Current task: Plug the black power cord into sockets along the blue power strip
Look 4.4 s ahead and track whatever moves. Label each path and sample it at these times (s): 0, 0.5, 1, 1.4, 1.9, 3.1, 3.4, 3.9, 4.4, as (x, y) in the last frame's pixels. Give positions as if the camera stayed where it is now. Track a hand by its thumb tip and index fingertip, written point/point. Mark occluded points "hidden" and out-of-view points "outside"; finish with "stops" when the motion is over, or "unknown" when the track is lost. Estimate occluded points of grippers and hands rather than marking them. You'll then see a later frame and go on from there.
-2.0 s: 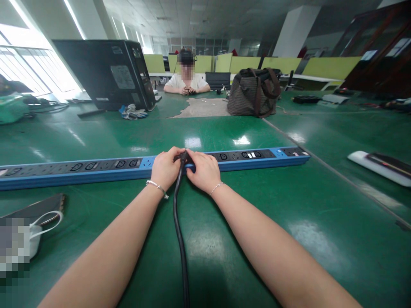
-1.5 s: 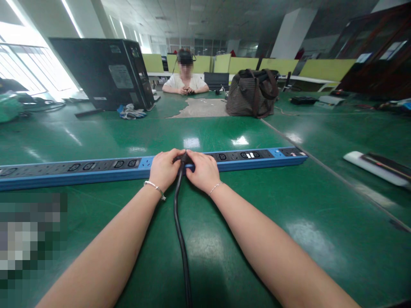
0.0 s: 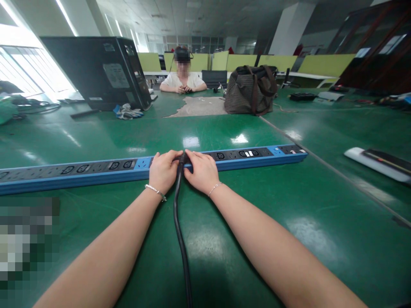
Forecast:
black power cord with plug: (182, 158) (181, 152) (202, 145) (216, 145) (234, 141) (234, 150) (235, 152) stops
left hand: (175, 160)/(181, 154) (176, 155)/(177, 147) unknown
right hand: (186, 168)/(185, 151) (195, 160)/(189, 142) (206, 148)/(198, 136) (214, 148)/(212, 139) (229, 145)/(230, 137) (231, 154)/(233, 146) (231, 157)/(233, 150) (230, 153)/(228, 148) (230, 153)/(230, 146)

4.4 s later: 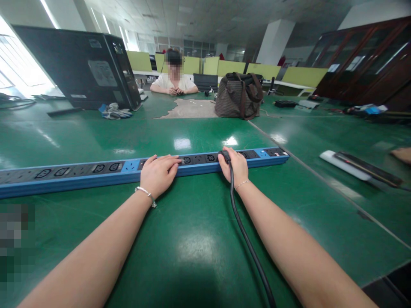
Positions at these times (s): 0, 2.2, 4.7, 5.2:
black power cord with plug: (225, 156) (256, 149) (267, 149) (271, 146)
right hand: (220, 156)/(220, 149) (252, 149)/(250, 146) (263, 150)/(261, 145) (275, 145)/(267, 143)

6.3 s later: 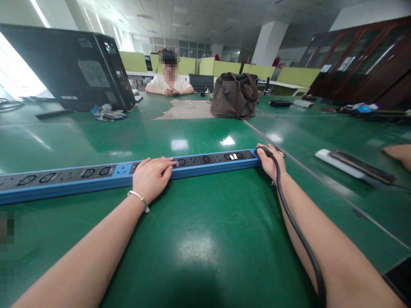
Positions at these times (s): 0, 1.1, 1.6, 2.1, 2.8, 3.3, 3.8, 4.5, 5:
black power cord with plug: (262, 149) (261, 145) (257, 149) (254, 152) (260, 144) (223, 150) (221, 154) (221, 156) (224, 151)
left hand: (171, 167)/(175, 164) (171, 167)/(175, 164) (171, 166)/(175, 164) (171, 167)/(175, 164) (171, 166)/(175, 164) (171, 166)/(175, 165) (171, 165)/(175, 164) (161, 165)/(168, 155) (154, 166)/(159, 151)

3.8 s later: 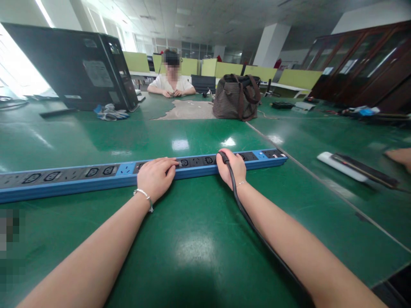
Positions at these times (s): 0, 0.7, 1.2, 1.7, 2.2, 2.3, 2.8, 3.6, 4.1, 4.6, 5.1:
black power cord with plug: (223, 156) (224, 157) (227, 153) (185, 156) (177, 157) (174, 157) (172, 158) (171, 163) stops
left hand: (174, 166)/(178, 165) (165, 165)/(171, 156) (158, 167)/(162, 152) (155, 165)/(159, 153) (155, 165)/(159, 153) (154, 165)/(159, 153) (154, 164)/(158, 153) (160, 165)/(170, 157) (168, 167)/(171, 157) stops
right hand: (219, 155)/(218, 152) (218, 158)/(220, 151) (231, 149)/(226, 148) (183, 153)/(181, 153) (170, 154)/(172, 154) (167, 155)/(170, 154) (166, 155)/(171, 155) (171, 167)/(173, 154) (173, 173)/(173, 155) stops

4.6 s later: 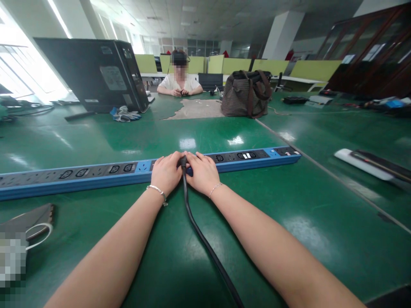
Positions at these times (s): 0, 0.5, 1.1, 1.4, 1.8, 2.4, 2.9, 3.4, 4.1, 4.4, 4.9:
black power cord with plug: (183, 162) (183, 160) (160, 144) (134, 152) (138, 161) (138, 164) (137, 167) (138, 165) (69, 163) (85, 166) (92, 166)
left hand: (182, 163)/(183, 159) (181, 162)/(183, 156) (163, 144)/(156, 139) (140, 155)/(134, 148) (140, 166)/(135, 158) (143, 168)/(139, 160) (143, 169)/(138, 161) (145, 168)/(138, 160) (76, 163)/(59, 159) (88, 166)/(76, 160) (96, 168)/(86, 160)

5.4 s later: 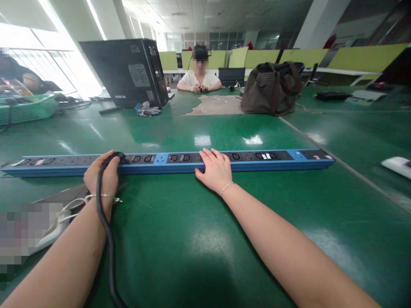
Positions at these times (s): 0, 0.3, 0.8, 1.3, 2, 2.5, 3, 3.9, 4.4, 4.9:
black power cord with plug: (118, 157) (118, 156) (122, 156) (121, 156) (130, 152) (157, 154) (158, 157) (160, 158) (160, 158) (147, 150)
left hand: (118, 158)/(112, 152) (119, 157)/(111, 152) (122, 159)/(115, 153) (123, 160)/(117, 153) (129, 153)/(123, 147) (159, 157)/(156, 148) (163, 160)/(163, 151) (159, 160)/(164, 150) (162, 161)/(164, 152) (151, 154)/(149, 145)

